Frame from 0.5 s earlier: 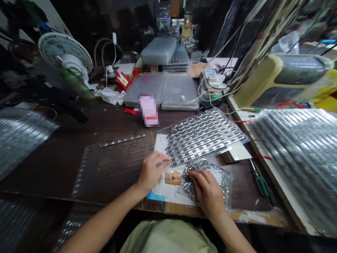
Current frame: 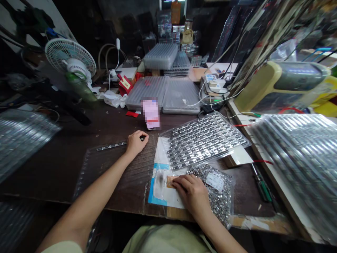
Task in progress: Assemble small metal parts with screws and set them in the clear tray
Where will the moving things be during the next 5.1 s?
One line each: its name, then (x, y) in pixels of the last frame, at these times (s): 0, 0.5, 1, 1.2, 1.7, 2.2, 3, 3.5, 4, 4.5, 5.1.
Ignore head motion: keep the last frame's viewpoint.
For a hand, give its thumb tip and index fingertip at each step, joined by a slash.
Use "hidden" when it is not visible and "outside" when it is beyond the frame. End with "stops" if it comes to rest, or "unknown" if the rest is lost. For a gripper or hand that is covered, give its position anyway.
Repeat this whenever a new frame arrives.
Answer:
small silver metal part: hidden (170, 138) (161, 175) (165, 181) (174, 182) (171, 177) (165, 176) (180, 182) (177, 180) (144, 138) (147, 139)
left hand: (147, 136)/(148, 137) (172, 137)/(172, 138) (162, 178)/(163, 174) (167, 182)/(170, 179) (175, 182)/(177, 179) (170, 177)/(172, 176) (169, 175)/(171, 173) (183, 183)/(184, 182) (177, 175)/(180, 174) (150, 136)/(150, 137) (174, 141)/(174, 142)
right hand: (175, 182)/(174, 181) (171, 181)/(177, 184) (179, 180)/(178, 174) (190, 181)/(191, 176) (194, 179)/(190, 177) (176, 181)/(180, 183) (185, 179)/(185, 181) (191, 178)/(187, 174) (191, 178)/(187, 177) (175, 181)/(173, 181) (178, 181)/(175, 175)

